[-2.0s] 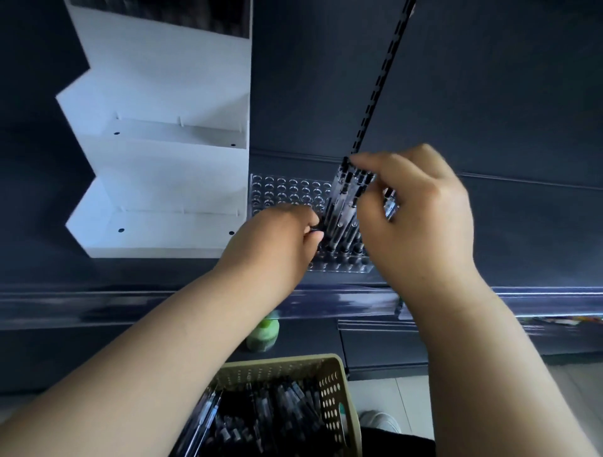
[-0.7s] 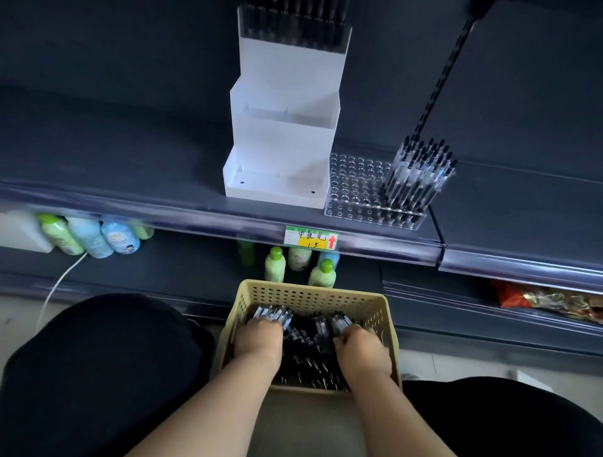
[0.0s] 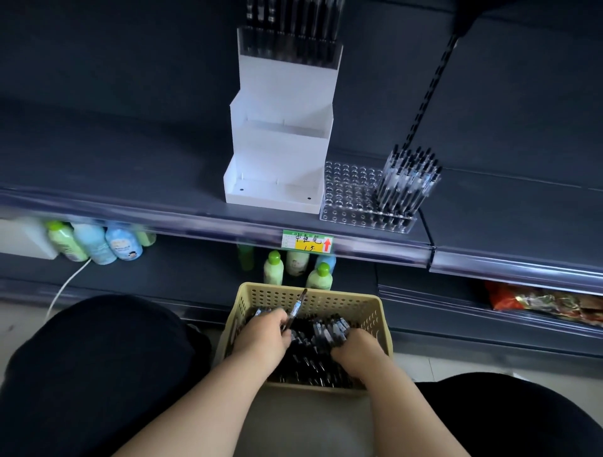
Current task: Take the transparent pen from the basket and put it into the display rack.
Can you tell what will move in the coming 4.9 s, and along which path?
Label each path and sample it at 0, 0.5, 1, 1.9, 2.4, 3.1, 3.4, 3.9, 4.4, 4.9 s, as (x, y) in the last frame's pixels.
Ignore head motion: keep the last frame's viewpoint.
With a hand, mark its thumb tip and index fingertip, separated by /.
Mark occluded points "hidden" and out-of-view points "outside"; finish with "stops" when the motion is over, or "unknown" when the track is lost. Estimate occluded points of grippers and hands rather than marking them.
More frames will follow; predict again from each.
transparent pen with black grip: (295, 309) (306, 293) (315, 214) (339, 149) (333, 146) (361, 157) (381, 155) (382, 170) (379, 172) hidden
transparent pen with black grip: hidden (338, 293) (428, 222) (385, 142) (377, 162) (381, 155) (381, 155) hidden hidden hidden
left hand: (290, 325)/(287, 322) (304, 316)/(301, 301) (322, 223)/(322, 218) (344, 154)/(343, 143) (339, 150)/(340, 141) (364, 164)/(369, 150) (379, 162)/(383, 149) (380, 179)/(375, 181) (376, 184)/(370, 181) (331, 242)/(338, 228)
right hand: (334, 351)/(340, 350) (323, 324)/(331, 314) (419, 222)/(423, 217) (392, 129)/(392, 121) (392, 145)/(385, 145) (391, 147)/(383, 132) (413, 141)/(396, 131) (427, 141)/(405, 135) (428, 139)/(407, 132) (368, 238)/(351, 232)

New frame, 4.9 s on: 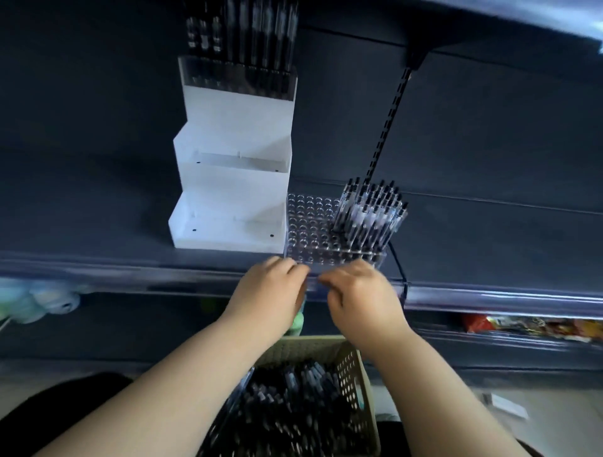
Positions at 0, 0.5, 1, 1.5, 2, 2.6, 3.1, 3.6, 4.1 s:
transparent pen with blue label: hidden hidden hidden (259, 371) (282, 340) (316, 201) (299, 193) (297, 199) (295, 198)
transparent pen with black grip: hidden hidden hidden hidden (321, 330) (390, 181) (367, 183) (355, 198) (350, 195)
left hand: (296, 289)/(304, 272) (232, 422)/(244, 407) (216, 407)/(233, 387) (233, 395)/(242, 384) (289, 356)/(288, 340) (322, 219)/(325, 208) (308, 202)/(306, 195) (305, 208)/(305, 199) (305, 206)/(303, 195)
right hand: (336, 285)/(318, 277) (319, 428)/(313, 422) (294, 396)/(308, 403) (307, 415)/(314, 406) (305, 365)/(309, 347) (382, 182)/(381, 182) (376, 170)/(375, 171) (358, 182)/(357, 182) (352, 183)/(353, 175)

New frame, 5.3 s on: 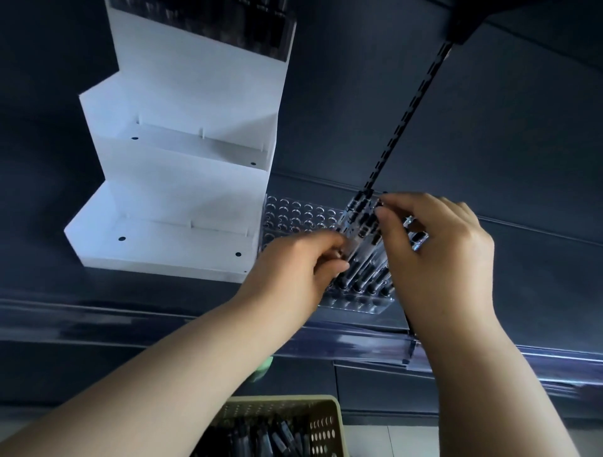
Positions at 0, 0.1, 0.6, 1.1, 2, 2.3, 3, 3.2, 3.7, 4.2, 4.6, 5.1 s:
transparent pen with black grip: hidden hidden hidden hidden hidden hidden hidden outside (212, 352) (284, 187) (288, 203) (289, 200)
transparent pen with black grip: hidden hidden hidden hidden hidden hidden outside (249, 448) (324, 325) (381, 172) (346, 192) (332, 203)
left hand: (347, 264)/(351, 245) (346, 268)/(345, 256) (326, 271)/(328, 251) (228, 394)/(235, 356) outside outside/(160, 434) outside outside (236, 371)/(232, 352) (296, 205)/(290, 183) (294, 211)/(295, 209) (293, 207)/(296, 200)
right hand: (385, 206)/(380, 197) (386, 209)/(380, 198) (406, 216)/(397, 205) (306, 405)/(303, 385) outside outside outside outside (299, 359)/(328, 350) (386, 161)/(411, 129) (360, 157)/(354, 146) (341, 172)/(343, 160)

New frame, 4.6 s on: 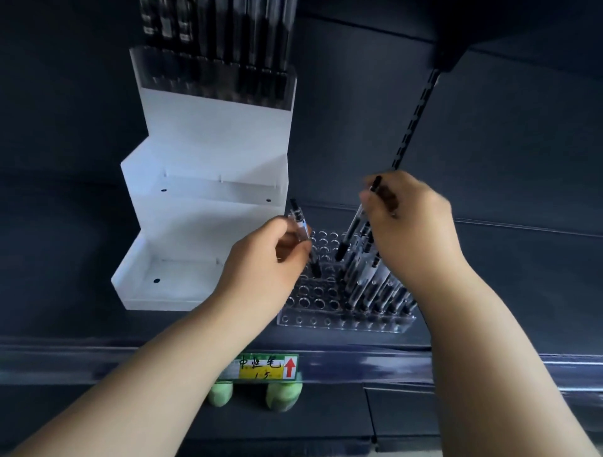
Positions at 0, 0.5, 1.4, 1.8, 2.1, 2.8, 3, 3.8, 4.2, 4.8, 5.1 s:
transparent pen with black grip: (305, 236) (306, 234) (340, 239) (341, 244) (344, 249) (342, 254) stops
transparent pen with black grip: (357, 219) (345, 229) (356, 244) (355, 249) (357, 254) hidden hidden hidden hidden hidden hidden
left hand: (310, 243)/(312, 240) (309, 239)/(312, 233) (347, 254)/(355, 245) (340, 258)/(342, 253) (340, 264)/(344, 261) (327, 286)/(316, 275) (315, 329)/(308, 310) (275, 334)/(292, 307) (264, 433)/(277, 387) outside outside
right hand: (366, 189)/(359, 178) (350, 203)/(351, 191) (377, 207)/(369, 196) (377, 213)/(366, 204) (382, 221)/(365, 221) (432, 220)/(404, 199) (491, 251)/(463, 228) (419, 334)/(413, 315) (365, 425)/(365, 383) outside outside

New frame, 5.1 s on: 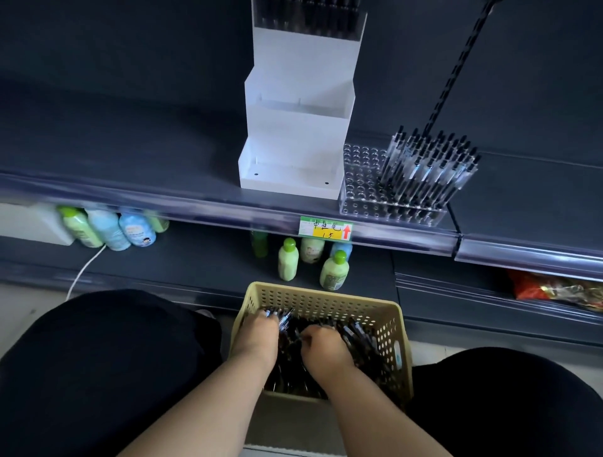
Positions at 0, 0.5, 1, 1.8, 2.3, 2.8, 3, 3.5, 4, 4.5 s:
transparent pen with black grip: hidden hidden hidden (314, 289) (359, 168) (367, 144) (363, 144) (385, 150) (398, 168) (397, 173)
transparent pen with black grip: hidden hidden hidden (333, 285) (406, 160) (407, 143) (403, 147) (402, 145) (407, 142) (406, 141)
left hand: (261, 326)/(270, 312) (273, 316)/(271, 317) (276, 328)/(276, 319) (322, 290)/(311, 271) (366, 158)/(361, 138) (368, 142)/(368, 130) (365, 140)/(365, 126) (388, 148)/(389, 128) (400, 173)/(395, 166) (404, 170)/(389, 176)
right hand: (306, 339)/(299, 334) (291, 334)/(290, 339) (285, 325)/(293, 340) (331, 269)/(334, 274) (433, 130)/(442, 121) (409, 119)/(424, 122) (401, 128)/(414, 126) (403, 126)/(414, 121) (411, 123)/(419, 122) (412, 124)/(417, 124)

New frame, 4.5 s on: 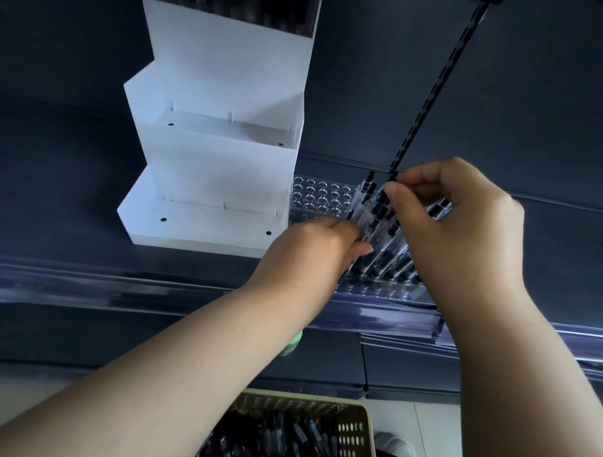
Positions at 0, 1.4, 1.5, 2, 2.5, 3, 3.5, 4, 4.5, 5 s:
transparent pen with black grip: hidden hidden hidden hidden (218, 436) (273, 366) (291, 202) (302, 193) (312, 190) (306, 178)
transparent pen with blue label: hidden hidden hidden hidden (296, 431) (362, 408) (430, 184) (401, 198) (423, 170) (385, 138)
left hand: (374, 238)/(352, 240) outside/(199, 445) outside/(189, 439) outside/(193, 431) (220, 438)/(215, 428) (290, 346)/(281, 336) (305, 189)/(301, 176) (314, 178)/(311, 172) (329, 182)/(322, 168) (316, 174)/(310, 147)
right hand: (386, 179)/(395, 181) outside outside outside/(286, 449) (275, 456)/(301, 437) (371, 336)/(370, 367) (439, 157)/(408, 168) (403, 174)/(391, 197) (429, 142)/(422, 183) (403, 126)/(409, 100)

